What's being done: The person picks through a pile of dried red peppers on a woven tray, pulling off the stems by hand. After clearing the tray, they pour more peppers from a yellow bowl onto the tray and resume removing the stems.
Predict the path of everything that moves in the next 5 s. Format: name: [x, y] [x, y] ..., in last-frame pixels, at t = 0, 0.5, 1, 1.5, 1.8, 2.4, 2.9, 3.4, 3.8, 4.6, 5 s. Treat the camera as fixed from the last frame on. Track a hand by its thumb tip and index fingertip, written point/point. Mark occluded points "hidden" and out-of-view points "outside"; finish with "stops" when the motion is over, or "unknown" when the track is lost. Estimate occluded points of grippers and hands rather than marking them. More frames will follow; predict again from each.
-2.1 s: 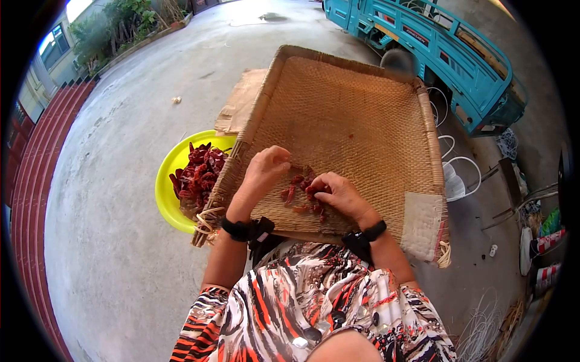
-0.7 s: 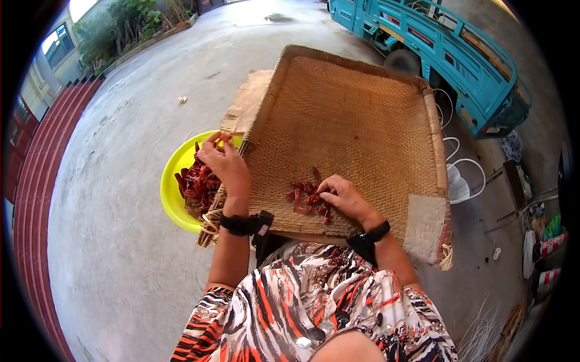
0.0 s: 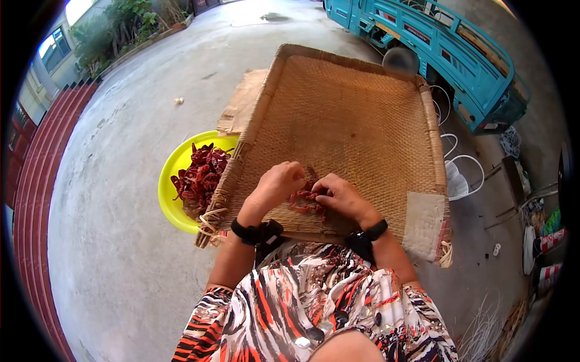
small orange-red pepper: [313, 193] [316, 184] [256, 140] hidden hidden hidden hidden hidden hidden hidden hidden
left hand: [302, 183]/[301, 177] [313, 185]/[311, 183] [251, 144]/[246, 143] [296, 177]/[295, 169] [304, 182]/[301, 178] [265, 156]/[258, 145] [294, 190]/[297, 181] [315, 186]/[318, 175] [317, 184]/[317, 174] [224, 150]/[216, 141] [304, 184]/[304, 177]
right hand: [317, 198]/[315, 190] [320, 186]/[316, 186] [318, 198]/[317, 188] [316, 193]/[316, 189] [316, 190]/[315, 187] [325, 186]/[318, 174] [327, 180]/[322, 170] [321, 179]/[319, 172] [322, 179]/[319, 174] [323, 190]/[323, 184] [318, 185]/[317, 185]

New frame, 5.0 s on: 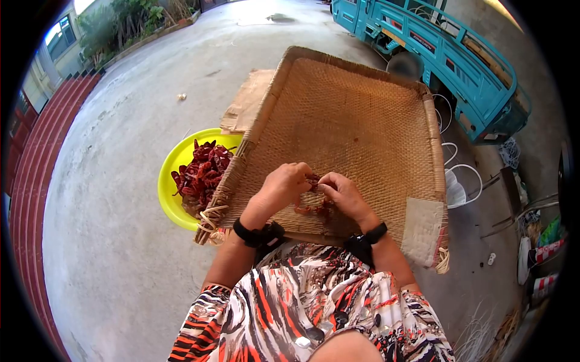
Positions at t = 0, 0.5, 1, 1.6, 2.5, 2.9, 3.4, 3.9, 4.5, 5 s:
small dark red pepper: [305, 185] [305, 185] [316, 186] [313, 183] [307, 176] [307, 171] hidden hidden hidden hidden
thin orange-red pepper: [298, 198] [298, 198] [298, 198] [298, 198] [298, 198] [298, 198] [298, 198] [298, 198] [294, 195] [310, 173]
left hand: [307, 185]/[307, 178] [287, 163]/[283, 162] [283, 167]/[278, 161] [306, 181]/[304, 177] [306, 177]/[296, 173] [305, 168]/[299, 169] [241, 133]/[228, 123] [305, 176]/[300, 170] [248, 143]/[237, 134] [307, 179]/[303, 175]
right hand: [320, 187]/[320, 187] [325, 179]/[322, 176] [317, 191]/[318, 185] [318, 191]/[321, 182] [305, 180]/[310, 176] [312, 172]/[314, 170] [306, 189]/[300, 183] [309, 180]/[310, 173] [305, 202]/[298, 197] [315, 173]/[315, 170]

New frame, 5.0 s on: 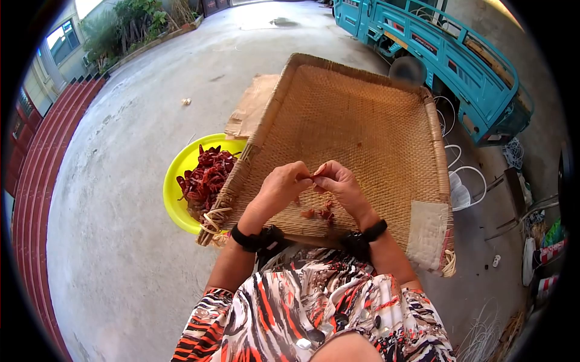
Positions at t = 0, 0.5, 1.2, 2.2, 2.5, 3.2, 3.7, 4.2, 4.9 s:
thin orange-red pepper: [313, 177] [286, 148] hidden hidden hidden hidden hidden hidden hidden
short orange pepper: [308, 214] [308, 214] [308, 214] [307, 212] [310, 211] [310, 182] hidden hidden hidden
left hand: [310, 184]/[306, 180] [283, 158]/[277, 158] [310, 194]/[307, 183] [245, 150]/[245, 144] [243, 151]/[230, 133] [305, 180]/[299, 182] [252, 154]/[243, 144] [295, 156]/[297, 156] [290, 161]/[293, 159]
right hand: [317, 178]/[317, 175] [328, 197]/[326, 186] [327, 213]/[323, 208] [314, 213]/[310, 204] [312, 213]/[311, 206] [317, 189]/[314, 183] [304, 202]/[296, 196] [307, 196]/[304, 193] [365, 145]/[369, 138]

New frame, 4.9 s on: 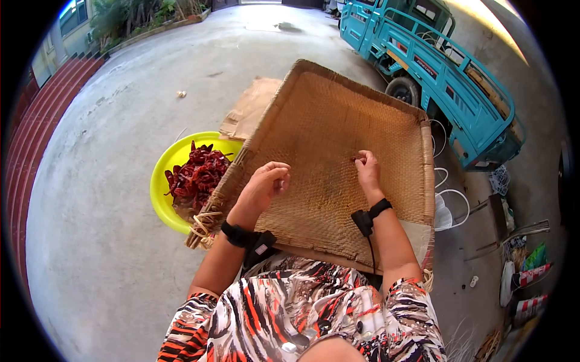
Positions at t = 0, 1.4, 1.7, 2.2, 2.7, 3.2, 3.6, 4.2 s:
yellow plastic bowl: [199, 183] [199, 183] [199, 183] [199, 182] [189, 181] [135, 149] [209, 98] [313, 115]
heap of dried red peppers: [197, 176] [197, 176] [197, 176] [197, 181] [189, 181] [138, 152] [212, 98] [319, 135]
left hand: [284, 169]/[287, 167] [197, 136]/[198, 136] [167, 137]/[165, 137] [164, 198]/[154, 201] [169, 214]/[166, 212] [121, 198]/[120, 193] [161, 142]/[164, 135] [265, 137]/[258, 92]
right hand: [357, 161]/[361, 154] [303, 193]/[303, 180] [301, 197]/[300, 183] [303, 199]/[301, 185] [302, 203]/[299, 196] [304, 203]/[300, 195] [301, 203]/[298, 189] [311, 193]/[304, 187]

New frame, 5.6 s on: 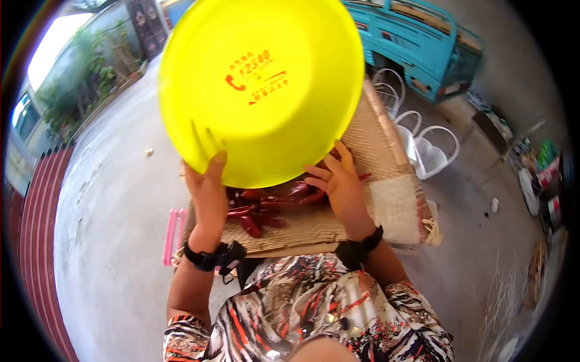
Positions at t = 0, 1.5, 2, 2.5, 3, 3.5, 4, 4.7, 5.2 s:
yellow plastic bowl: [261, 86] [416, 214] [424, 204] stops
large dried red pepper: hidden [357, 179] [357, 179] [356, 180] [339, 177] [323, 184] [430, 172] hidden hidden
broad dried red pepper: hidden hidden hidden hidden hidden hidden hidden [314, 167] [324, 183]
left hand: [224, 152]/[209, 134] [294, 256]/[312, 235] [293, 252]/[312, 238] [287, 258]/[311, 246] [334, 185]/[323, 182] [307, 173]/[314, 180] [321, 199]/[326, 206] [318, 202]/[325, 209] [310, 192]/[322, 196]
right hand: [334, 157]/[336, 143] [435, 243]/[434, 245] [488, 163]/[487, 150] [362, 189]/[360, 178] [354, 189]/[348, 175] [332, 193]/[330, 180] [427, 170]/[419, 165] [330, 174]/[331, 170] [342, 173]/[340, 174]

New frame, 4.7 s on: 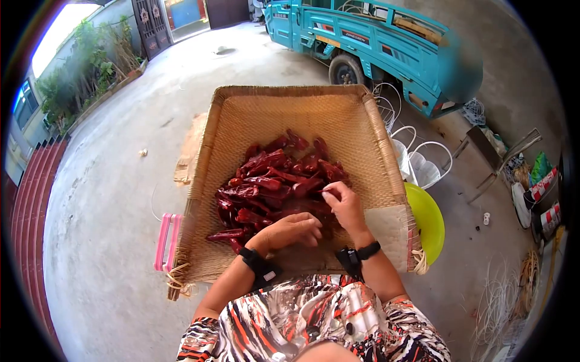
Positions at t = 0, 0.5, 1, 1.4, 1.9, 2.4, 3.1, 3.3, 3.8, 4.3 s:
broad dried red pepper: [310, 186] [320, 203] [320, 208] [432, 180] hidden hidden hidden hidden hidden hidden
large dried red pepper: hidden [347, 178] [347, 178] [347, 178] [345, 207] [333, 201] [324, 210] [317, 214] [427, 195] hidden
left hand: [313, 221]/[319, 228] [306, 211]/[317, 214] [307, 215]/[319, 218] [309, 218]/[319, 220] [309, 219]/[319, 219] [309, 219]/[319, 214] [310, 220]/[318, 217] [310, 221]/[318, 220] [311, 223]/[317, 225] [310, 220]/[315, 224]
right hand: [326, 194]/[326, 190] [337, 194]/[335, 194] [335, 197]/[333, 197] [420, 194]/[419, 184] [353, 209]/[348, 202] [337, 200]/[339, 199] [329, 206]/[329, 202] [330, 207]/[329, 203] [422, 193]/[416, 187] [315, 192]/[309, 187]

